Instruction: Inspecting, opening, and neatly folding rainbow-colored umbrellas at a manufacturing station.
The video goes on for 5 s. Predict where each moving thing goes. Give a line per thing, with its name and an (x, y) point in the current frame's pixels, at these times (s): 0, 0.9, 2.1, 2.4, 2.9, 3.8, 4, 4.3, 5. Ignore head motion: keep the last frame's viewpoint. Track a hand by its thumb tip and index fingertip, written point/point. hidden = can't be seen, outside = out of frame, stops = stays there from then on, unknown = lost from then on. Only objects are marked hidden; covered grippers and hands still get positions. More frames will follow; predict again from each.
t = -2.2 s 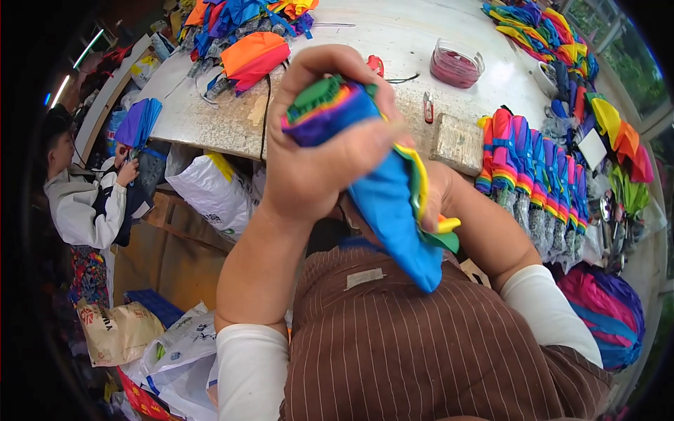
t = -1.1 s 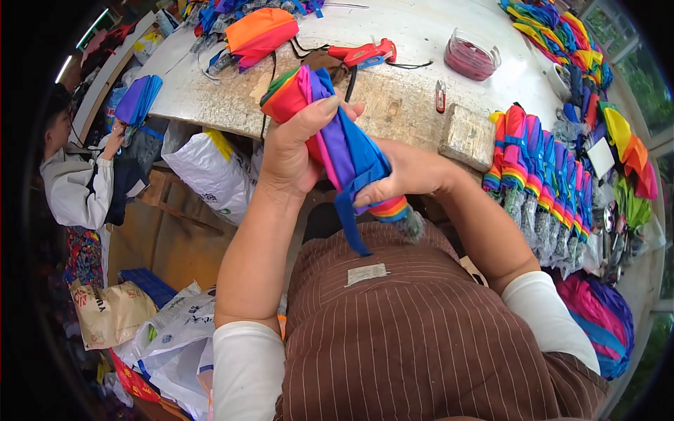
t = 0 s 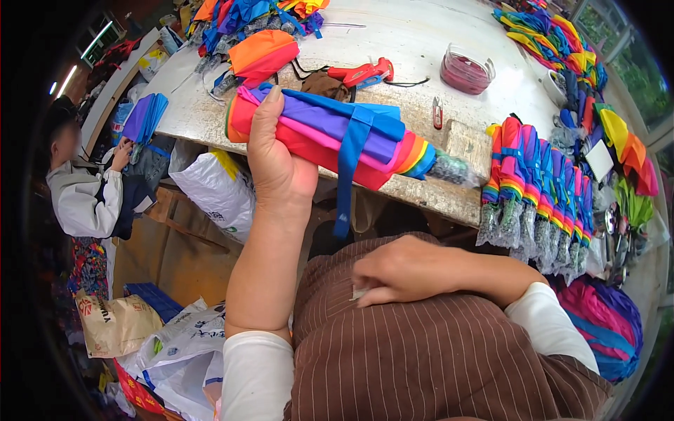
rainbow folding umbrella: (339, 139) (366, 198) (394, 183) (554, 162) (583, 209) (591, 207) stops
rainbow folding umbrella with white lettering: (260, 57) (260, 57) (260, 57) (260, 57) (260, 57) (260, 66) (256, 69) (257, 71) (327, 130)
left hand: (275, 93)/(283, 85) (277, 130)/(295, 129) (359, 117)/(367, 106) (339, 113)/(354, 119) (324, 135)/(330, 141) (225, 93)/(217, 84) (226, 92)/(222, 83) (249, 106)/(241, 107) (334, 206)/(363, 211)
right hand: (362, 301)/(369, 280) (369, 162)/(357, 152) (404, 223)/(387, 194) (546, 168)/(557, 155) (581, 208)/(598, 203) (362, 177)/(346, 157) (362, 174)/(345, 156) (362, 168)/(347, 155) (342, 103)/(322, 104)

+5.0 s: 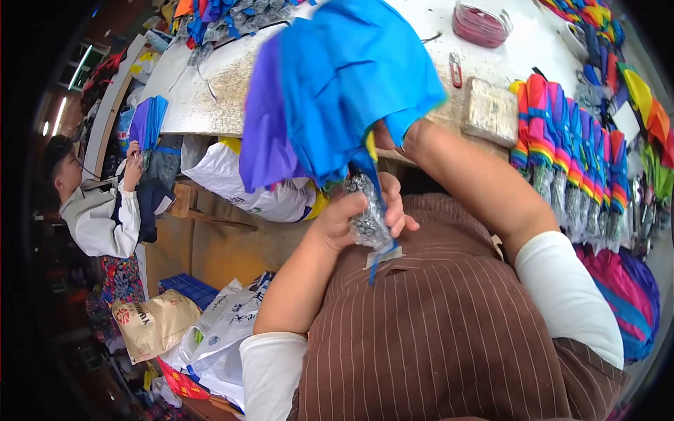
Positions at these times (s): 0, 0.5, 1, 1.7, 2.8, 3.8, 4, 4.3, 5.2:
rainbow folding umbrella with white lettering: (339, 105) (306, 110) hidden hidden (312, 82) (342, 102) (344, 104) (348, 105) (327, 205)
left hand: (355, 193)/(388, 192) (361, 206)/(356, 174) (235, 93)/(265, 92) (342, 272)/(340, 249) (304, 125)/(326, 139) (359, 156)/(355, 150) (344, 134)/(360, 143) (347, 137)/(366, 148) unknown
right hand: (351, 73)/(329, 75) (306, 112)/(293, 80) (354, 66)/(350, 58) unknown

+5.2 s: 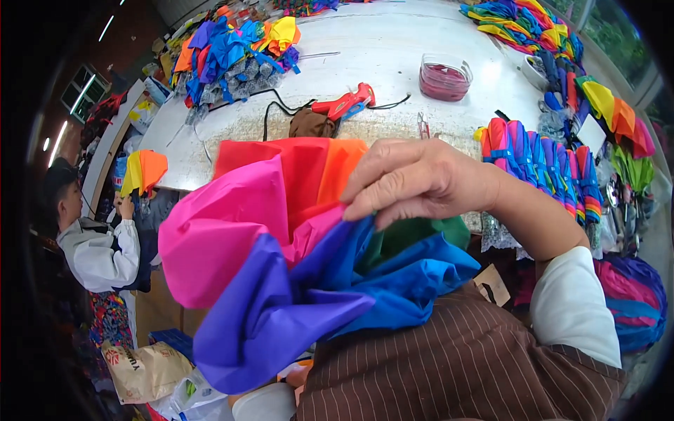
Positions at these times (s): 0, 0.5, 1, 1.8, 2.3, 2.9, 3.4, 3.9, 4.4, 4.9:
rainbow folding umbrella with white lettering: (311, 253) (307, 235) (332, 146) (340, 165) (300, 202) (265, 216) (306, 199) (357, 183) (385, 206) (378, 211)
right hand: (382, 229)/(352, 211) (381, 152)/(371, 140) (454, 106)/(443, 108) (370, 208)/(359, 222) (347, 257)/(359, 241) (372, 222)/(356, 244) (376, 223)/(344, 208) (363, 239)/(347, 236) (375, 222)/(356, 226) (414, 218)/(402, 198)

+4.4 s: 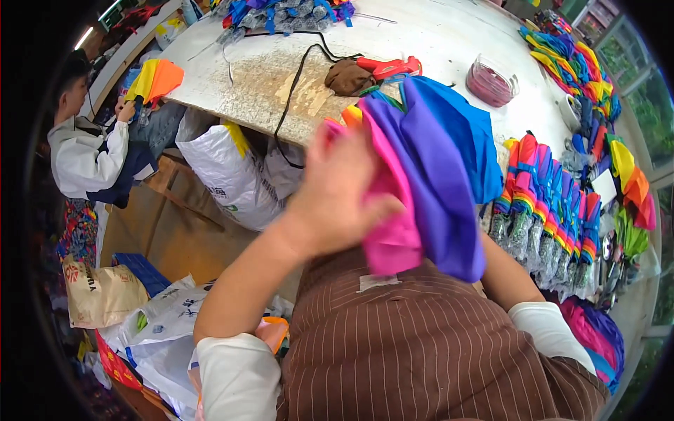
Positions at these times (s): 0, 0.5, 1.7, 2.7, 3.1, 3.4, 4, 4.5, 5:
rainbow folding umbrella with white lettering: (421, 174) (408, 177) (389, 203) (389, 160) (385, 173) (383, 177) (387, 178) (396, 148) (414, 174)
left hand: (386, 186)/(349, 165) (382, 257)/(353, 237) (352, 188)/(400, 146) (342, 150)/(336, 134) (345, 200)/(350, 181) (333, 179)/(336, 166) (335, 185)/(338, 175) (287, 241)/(291, 248) (236, 109)/(313, 86)
right hand: (398, 189)/(374, 187) (429, 199)/(422, 175) (413, 196)/(414, 190) (431, 188)/(436, 187) (415, 199)/(421, 191) (413, 204)/(415, 193) (417, 207)/(415, 190) (439, 173)/(445, 167) (439, 161)/(434, 142)

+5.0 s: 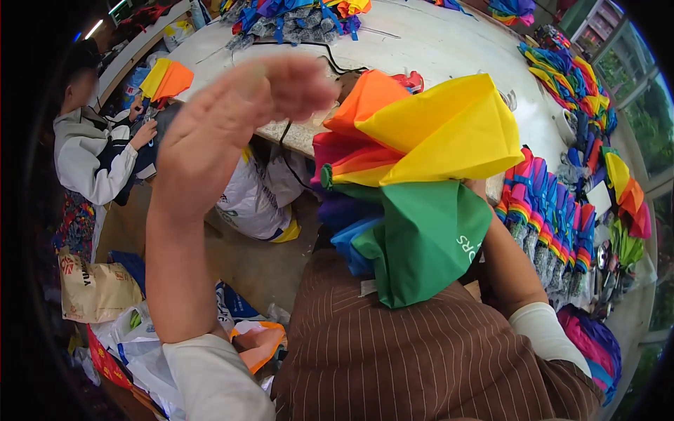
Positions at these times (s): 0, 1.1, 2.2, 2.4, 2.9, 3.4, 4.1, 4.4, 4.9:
rainbow folding umbrella with white lettering: (416, 184) (449, 191) (433, 168) (433, 143) (320, 131) (331, 164) (368, 219) (373, 246) (383, 264)
left hand: (272, 99)/(335, 89) (342, 171)/(333, 167) (240, 124)/(276, 154) (313, 154)/(365, 131) (320, 113)/(374, 99) (243, 124)/(286, 93) (355, 223)/(330, 186) (354, 272)/(337, 232) (347, 277)/(351, 265)
right hand: (440, 172)/(436, 154) (426, 210)/(413, 194) (432, 266)/(416, 248) (397, 257)/(382, 239) (365, 233)/(364, 192) (384, 252)/(384, 243) (415, 229)/(430, 220) (448, 225)/(444, 209) (459, 230)/(465, 224)

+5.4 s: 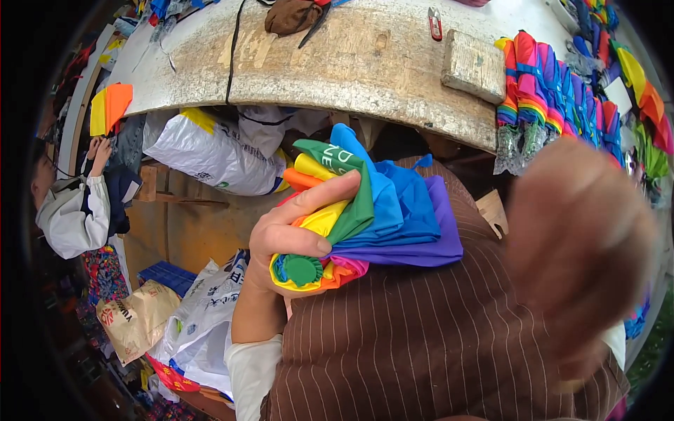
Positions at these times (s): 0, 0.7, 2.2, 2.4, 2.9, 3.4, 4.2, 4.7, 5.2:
rainbow folding umbrella with white lettering: (358, 219) (355, 237) (363, 167) (353, 89) (308, 102) (334, 123) (299, 110) (369, 134) (300, 65)
left hand: (332, 250)/(322, 223) (343, 260)/(333, 231) (296, 199)/(241, 85) (236, 30)/outside (279, 28)/outside (281, 22)/outside (294, 97)/(254, 17) (372, 58)/outside (261, 23)/(217, 14)
right hand: (446, 208)/(450, 191) (388, 275)/(383, 267) outside (326, 50)/(282, 41) (343, 169)/(298, 127) (377, 206)/(312, 158) (352, 178)/(309, 103) (407, 221)/(336, 187) (327, 125)/(335, 74)

